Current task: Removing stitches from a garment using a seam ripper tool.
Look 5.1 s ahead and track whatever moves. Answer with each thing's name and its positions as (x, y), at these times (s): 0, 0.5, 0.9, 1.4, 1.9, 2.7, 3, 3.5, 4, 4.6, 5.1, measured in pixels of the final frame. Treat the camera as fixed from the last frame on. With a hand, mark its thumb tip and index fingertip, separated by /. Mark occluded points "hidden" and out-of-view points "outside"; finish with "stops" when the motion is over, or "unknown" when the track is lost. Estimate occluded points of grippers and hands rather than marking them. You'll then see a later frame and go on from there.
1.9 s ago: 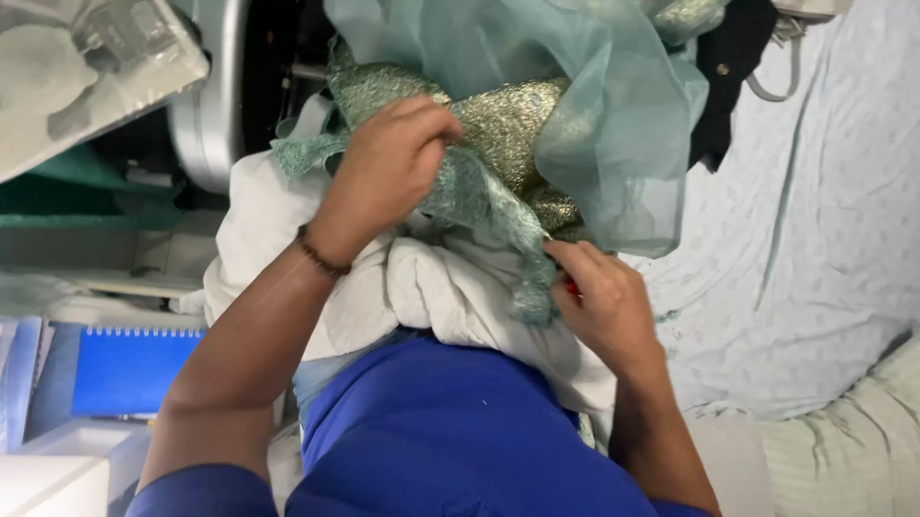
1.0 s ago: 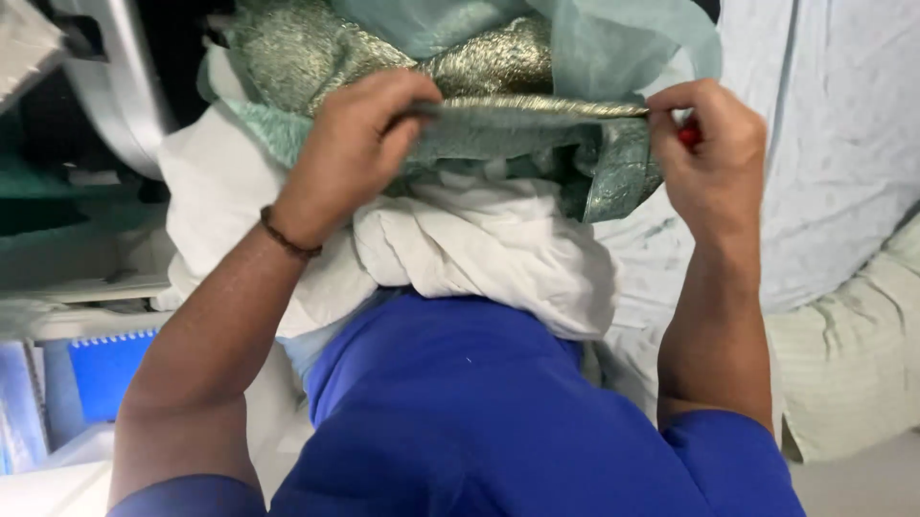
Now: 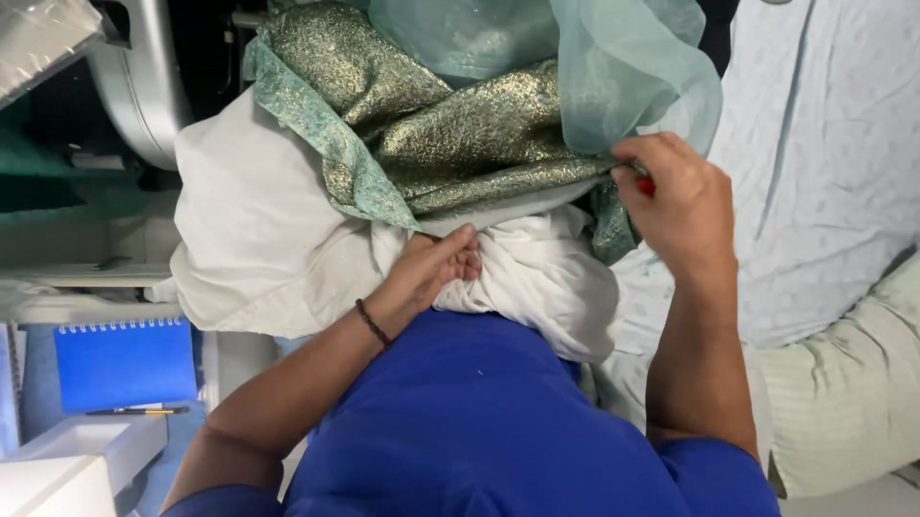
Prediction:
green and gold garment with sheer layer: (471, 122) (481, 144) (486, 158) stops
red thread snips: (645, 185) (570, 198) (574, 224) (572, 228) (575, 227) (577, 236) (570, 232) (569, 238) (567, 239) (536, 275) (533, 270)
left hand: (471, 228)/(476, 246) (445, 222)/(442, 213) (460, 235)/(452, 230) (487, 250)/(473, 235) (502, 248)/(484, 219) (509, 243)/(481, 204) (503, 250)/(476, 207) (512, 236)/(491, 207) (498, 238)/(482, 226) (487, 246)/(472, 229) (502, 244)/(485, 216)
right hand: (622, 177)/(615, 155) (534, 191)/(527, 176) (537, 210)/(534, 201) (534, 212)/(533, 208) (537, 210)/(536, 201) (536, 212)/(535, 206) (533, 207)/(532, 201) (529, 209)/(529, 204) (526, 210)/(526, 205) (516, 276)/(521, 253) (508, 268)/(520, 253)

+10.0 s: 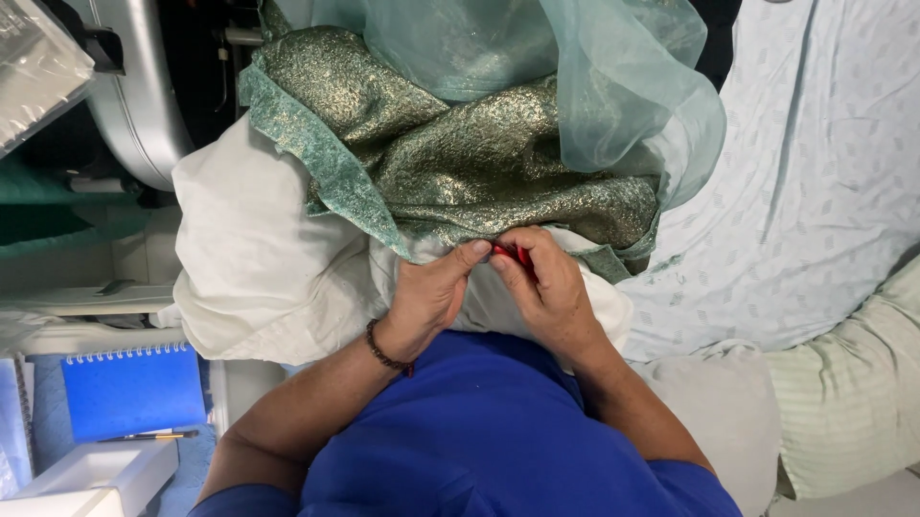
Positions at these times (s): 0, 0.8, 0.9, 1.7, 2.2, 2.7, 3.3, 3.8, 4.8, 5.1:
red thread snips: (512, 254) (503, 255) (502, 255) (532, 265) stops
left hand: (489, 237)/(466, 199) (492, 238)/(473, 205) (495, 237)/(475, 203) (489, 244)/(475, 213) (488, 249)/(481, 227) (490, 247)/(486, 230) (488, 250)/(485, 234) (489, 245)/(488, 228) stops
right hand: (496, 256)/(501, 239) (513, 247)/(497, 246) (514, 246)/(498, 249) (509, 261)/(504, 251) stops

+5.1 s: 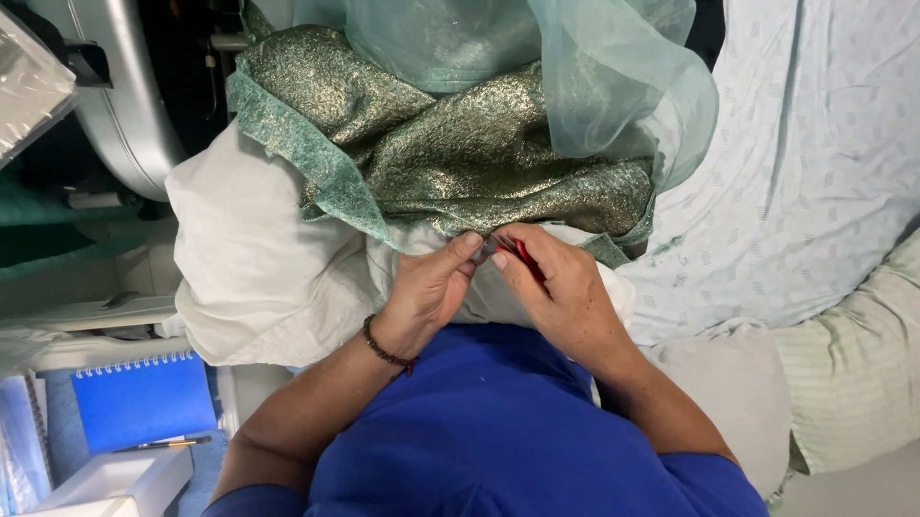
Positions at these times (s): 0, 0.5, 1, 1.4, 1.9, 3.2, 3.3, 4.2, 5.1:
red thread snips: (517, 250) (519, 252) (520, 253) (518, 252) (520, 252) (527, 252) (528, 251) (512, 256) (536, 256)
left hand: (484, 237)/(479, 217) (481, 240)/(478, 220) (485, 237)/(481, 216) (483, 240)/(480, 219) (482, 244)/(478, 220) (485, 236)/(476, 209) (485, 239)/(480, 206) (484, 233)/(454, 209) (511, 238)/(496, 204)
right hand: (497, 252)/(493, 235) (497, 251)/(495, 240) (499, 253)/(495, 241) (497, 254)/(494, 239) (497, 251)/(493, 237) (509, 247)/(512, 229) (508, 249)/(511, 233) (484, 257)/(484, 237) (512, 249)/(511, 233)

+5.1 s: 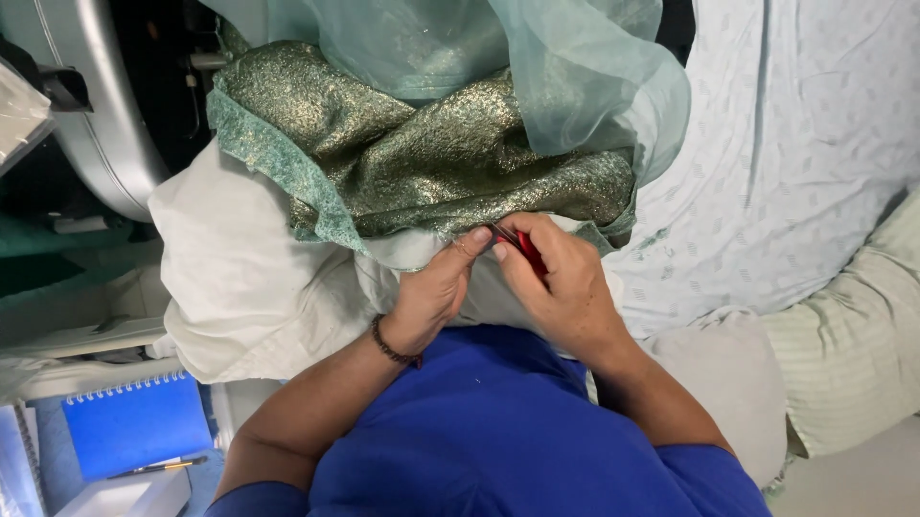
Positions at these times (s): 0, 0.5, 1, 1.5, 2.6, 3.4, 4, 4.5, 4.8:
left hand: (500, 233)/(485, 201) (495, 225)/(484, 199) (499, 221)/(491, 210) (495, 217)/(489, 197) (492, 217)/(486, 199) stops

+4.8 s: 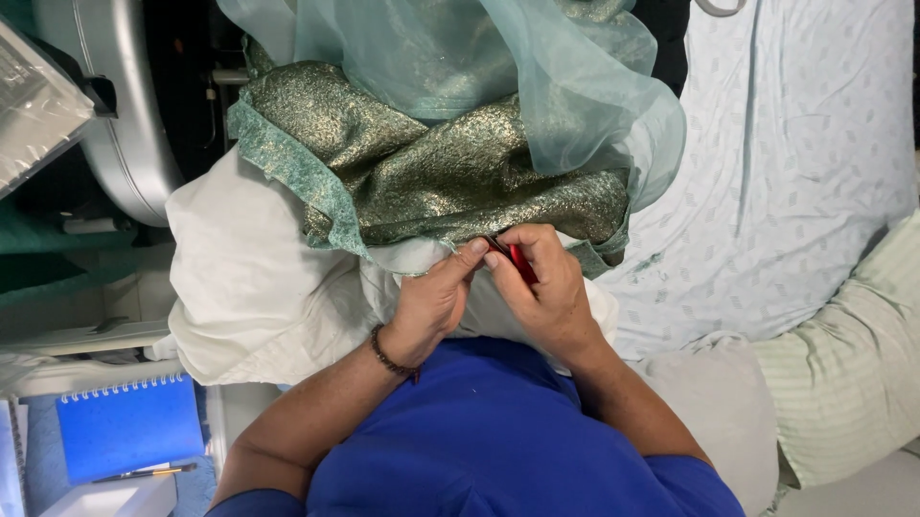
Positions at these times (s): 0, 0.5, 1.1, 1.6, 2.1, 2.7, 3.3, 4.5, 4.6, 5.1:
red thread snips: (516, 260) (507, 260) (508, 254) (512, 282) (517, 281) (526, 259) stops
left hand: (489, 236)/(485, 217) (491, 242)/(483, 216) (491, 239)/(482, 216) (496, 239)/(486, 220) (490, 235)/(484, 225) (487, 236)/(486, 235) (504, 243)/(499, 235) (509, 239)/(493, 230) (506, 239)/(494, 228) (505, 234)/(491, 213)

